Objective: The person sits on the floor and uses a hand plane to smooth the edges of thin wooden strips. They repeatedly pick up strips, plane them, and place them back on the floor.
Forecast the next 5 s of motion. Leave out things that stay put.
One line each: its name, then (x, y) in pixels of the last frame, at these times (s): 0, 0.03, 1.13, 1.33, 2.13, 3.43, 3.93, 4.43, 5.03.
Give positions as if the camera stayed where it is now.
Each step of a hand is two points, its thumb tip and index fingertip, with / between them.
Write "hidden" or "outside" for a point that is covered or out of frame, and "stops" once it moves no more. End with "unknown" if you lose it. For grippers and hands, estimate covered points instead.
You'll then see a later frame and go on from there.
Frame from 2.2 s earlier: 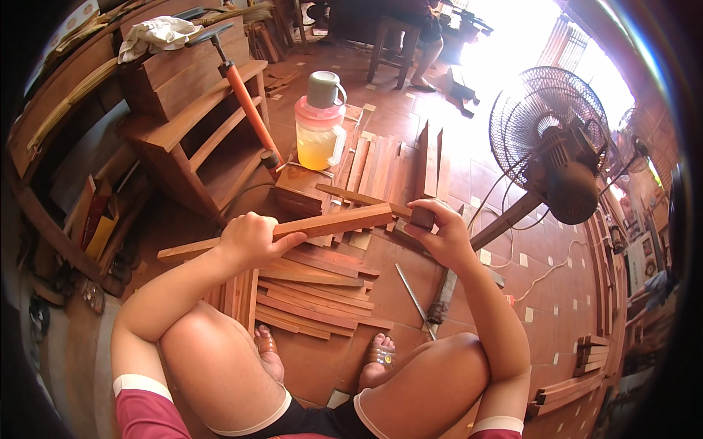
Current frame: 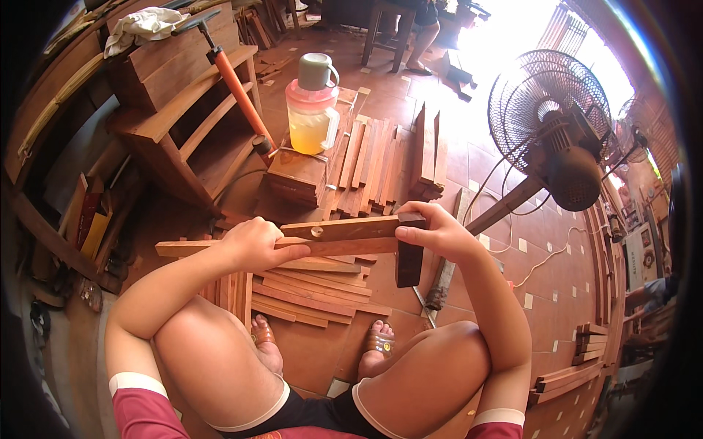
long light wooden strip: (279, 247) (279, 247) (277, 238) (277, 238) (275, 238) (276, 240) (276, 234) (269, 217) (268, 212)
try square with dark wooden handle: (380, 227) (380, 227) (380, 222) (380, 223) (380, 223) (378, 217) (381, 208) (400, 181) (383, 210)
left hand: (309, 252)/(280, 253) (309, 253)/(281, 253) (309, 247)/(268, 246) (309, 247)/(271, 245) (310, 249)/(276, 244) (308, 246)/(266, 251) (307, 243)/(267, 242) (295, 230)/(253, 218) (298, 232)/(254, 213)
right hand: (395, 234)/(394, 222) (395, 234)/(394, 223) (395, 230)/(398, 221) (395, 232)/(399, 224) (395, 231)/(397, 221) (394, 217)/(395, 210) (399, 212)/(400, 202) (422, 190)/(418, 180) (406, 212)/(396, 202)

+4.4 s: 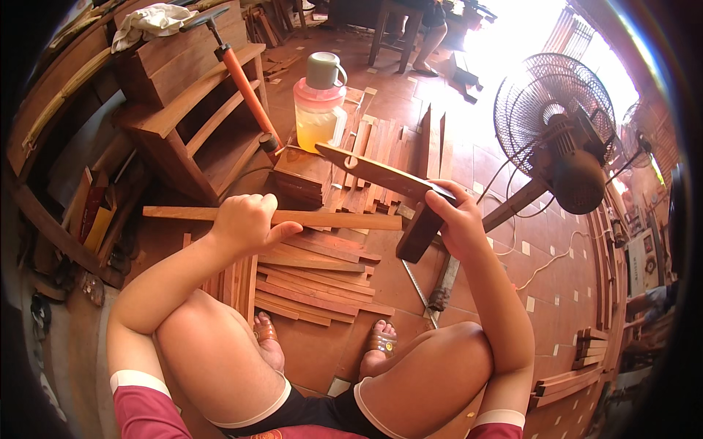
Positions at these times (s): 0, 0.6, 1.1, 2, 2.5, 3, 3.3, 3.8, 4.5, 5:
try square with dark wooden handle: (406, 185) (389, 214) (384, 219) (385, 217) (385, 216) (388, 219) (392, 210) (389, 216) stops
left hand: (301, 232)/(259, 218) (304, 234)/(261, 213) (303, 232)/(263, 209) (304, 233)/(266, 209) (305, 234)/(268, 211) (299, 236)/(274, 217) stops
right hand: (428, 195)/(423, 185) (411, 216)/(402, 207) (398, 231)/(397, 217) (396, 237)/(399, 212) (396, 236)/(400, 212) (402, 218)/(399, 212) (408, 212)/(405, 206) (407, 213)/(402, 211) (402, 220)/(401, 218) (407, 211)/(401, 213)

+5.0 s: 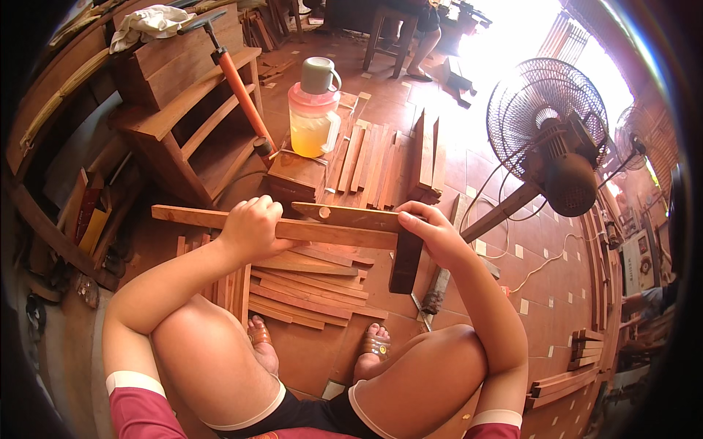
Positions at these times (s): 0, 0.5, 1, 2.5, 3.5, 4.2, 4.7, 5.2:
long light wooden strip: (277, 228) (282, 233) (283, 247) (279, 255) (285, 241) (297, 243) (295, 241) (299, 248)
try square with dark wooden handle: (381, 221) (386, 201) (377, 235) (373, 239) (394, 180) (403, 169) (408, 178) (409, 184)
left hand: (302, 245)/(270, 223) (307, 251)/(279, 237) (303, 262)/(277, 251) (305, 268)/(273, 266) (309, 247)/(275, 256) (324, 242)/(291, 259) (321, 247)/(290, 258) (328, 255)/(305, 262)
right hand: (399, 215)/(393, 217) (413, 200)/(403, 201) (396, 228)/(389, 223) (388, 258)/(388, 236) (421, 193)/(412, 186) (421, 191)/(411, 177) (406, 210)/(404, 188) (401, 216)/(402, 202)

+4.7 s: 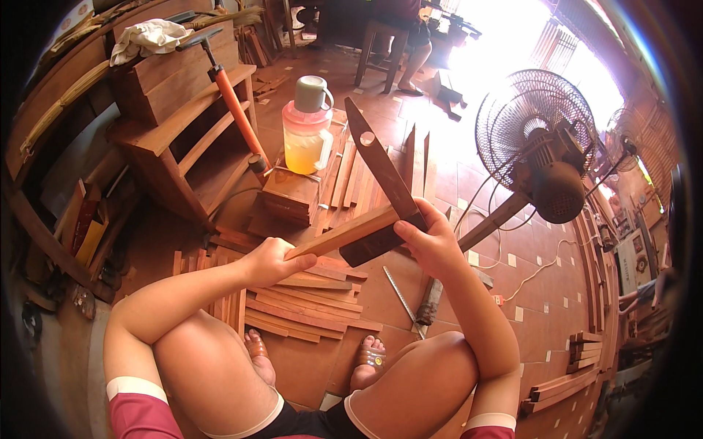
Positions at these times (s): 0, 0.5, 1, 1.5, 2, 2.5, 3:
long light wooden strip: (291, 256) (295, 262) (294, 259) (249, 197) (239, 191) (244, 203) (253, 214)
try square with dark wooden handle: (398, 194) (399, 200) (400, 203) (396, 193) (393, 196) (424, 242) (402, 341)
left hand: (316, 261)/(286, 272) (323, 269)/(301, 276) (299, 273)/(300, 259) (259, 200)/(261, 196) (237, 181)/(241, 176) (238, 190)/(242, 184) (240, 197)/(244, 191)
right hand: (397, 225)/(394, 204) (392, 230)/(393, 217) (398, 233)/(399, 219) (399, 215)/(403, 201) (401, 212)/(400, 203) (428, 254)/(433, 244) (413, 350)/(416, 346)

